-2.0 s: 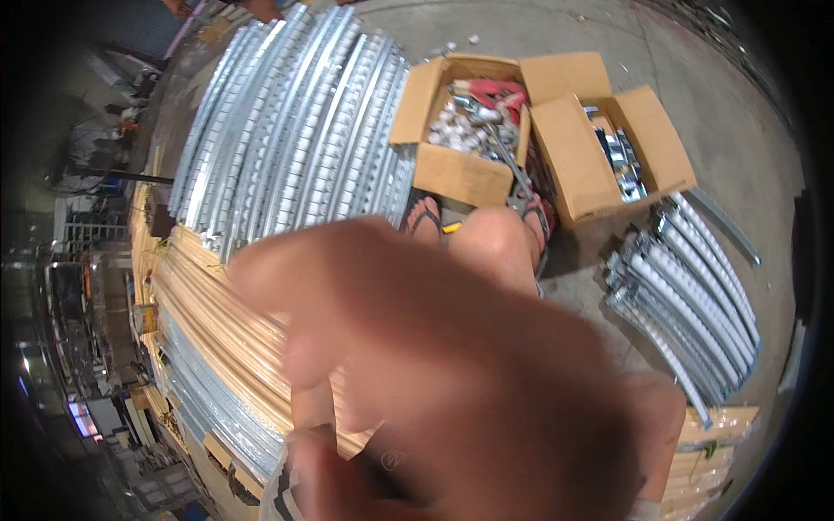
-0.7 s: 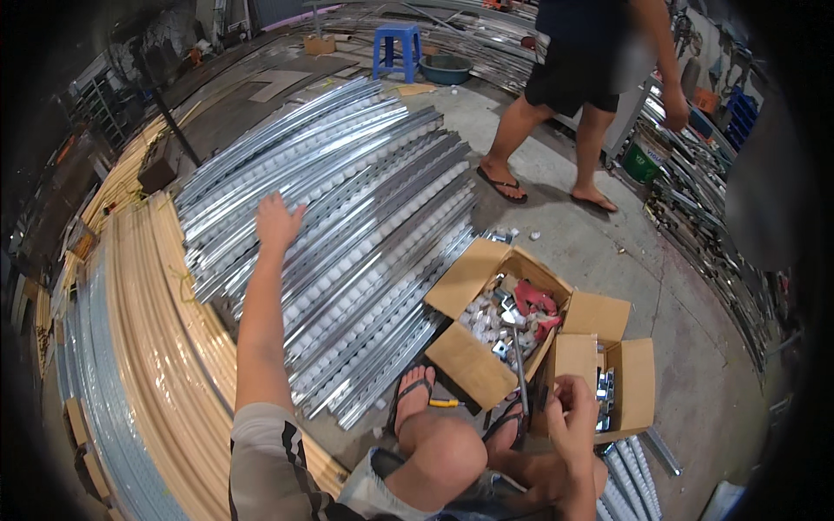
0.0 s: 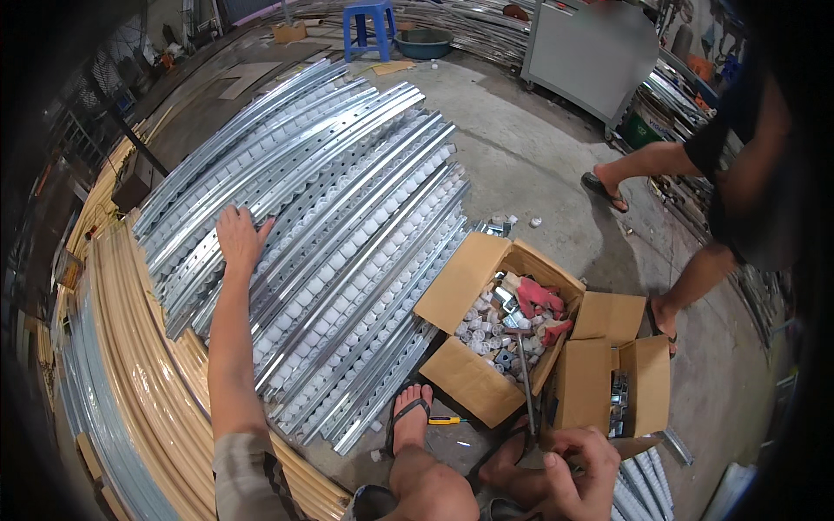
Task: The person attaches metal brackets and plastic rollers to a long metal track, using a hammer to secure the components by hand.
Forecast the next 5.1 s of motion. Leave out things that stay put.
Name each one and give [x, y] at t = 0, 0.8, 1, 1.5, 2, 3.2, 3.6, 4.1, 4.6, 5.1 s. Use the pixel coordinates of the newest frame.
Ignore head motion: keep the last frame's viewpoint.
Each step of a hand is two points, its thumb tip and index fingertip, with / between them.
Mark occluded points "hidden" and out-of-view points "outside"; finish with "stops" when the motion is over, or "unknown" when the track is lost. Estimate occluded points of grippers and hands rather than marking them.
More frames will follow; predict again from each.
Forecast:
metal track with white rollers: [261, 208] [419, 365] [415, 389] [403, 396] [403, 408] [415, 393] stops
yellow and blue screwdriver: [439, 421] [439, 421] [439, 421] [433, 420] [429, 425] [519, 391] [514, 400] [498, 395] [506, 398] [508, 400]
left hand: [272, 221]/[247, 217] [320, 434]/[310, 443] [335, 442]/[322, 448] [323, 438]/[310, 438] [333, 440]/[322, 432] [467, 376]/[446, 378] stops
right hand: [552, 458]/[558, 435] [520, 394]/[531, 387] [521, 408]/[532, 399] [446, 432]/[447, 428] [445, 434]/[445, 425] [529, 410]/[532, 397] [527, 423]/[523, 404] [512, 418]/[508, 400] stops

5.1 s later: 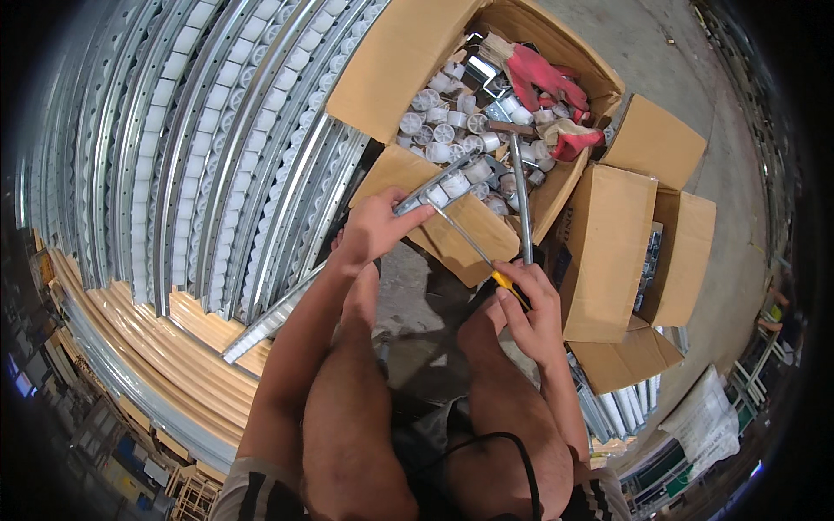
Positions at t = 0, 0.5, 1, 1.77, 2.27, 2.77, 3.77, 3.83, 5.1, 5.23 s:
metal track with white rollers: [352, 244] [353, 243] [353, 243] [355, 242] [356, 242] [376, 226] [374, 235] stops
yellow and blue screwdriver: [490, 266] [495, 268] [496, 273] [493, 273] [492, 275] [507, 262] [521, 266] stops
left hand: [430, 213]/[402, 207] [428, 211]/[403, 206] [419, 196]/[405, 209] [418, 195]/[406, 208] [417, 194]/[405, 209] [407, 196]/[400, 208] [451, 195]/[437, 179] [450, 195]/[436, 179] [434, 185]/[432, 181] [432, 185]/[431, 180]
right hand: [504, 289]/[500, 263] [511, 294]/[509, 269] [509, 302]/[508, 282] [506, 303]/[504, 279] [503, 304]/[504, 281] [514, 299]/[517, 275] [523, 296]/[529, 274] stops

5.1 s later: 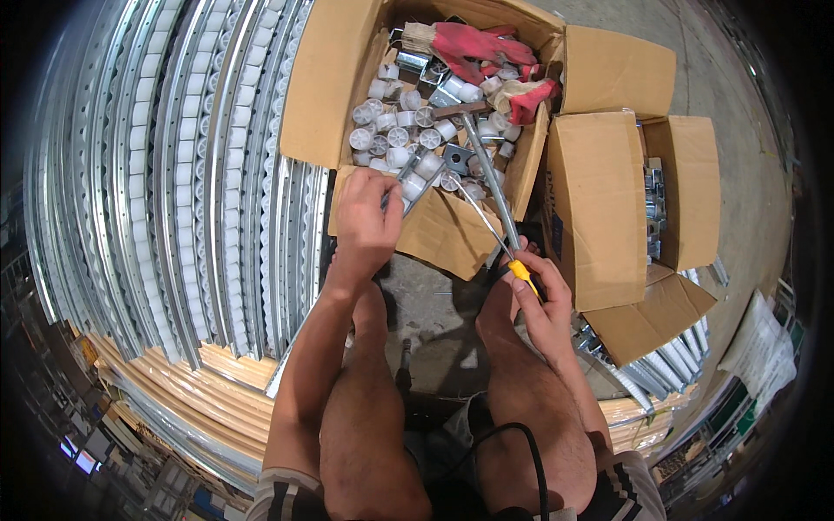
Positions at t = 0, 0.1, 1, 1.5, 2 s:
left hand: [396, 192]/[395, 188] [394, 192]/[393, 187] [372, 186]/[368, 184] [411, 198]/[400, 180] [405, 197]/[396, 192]

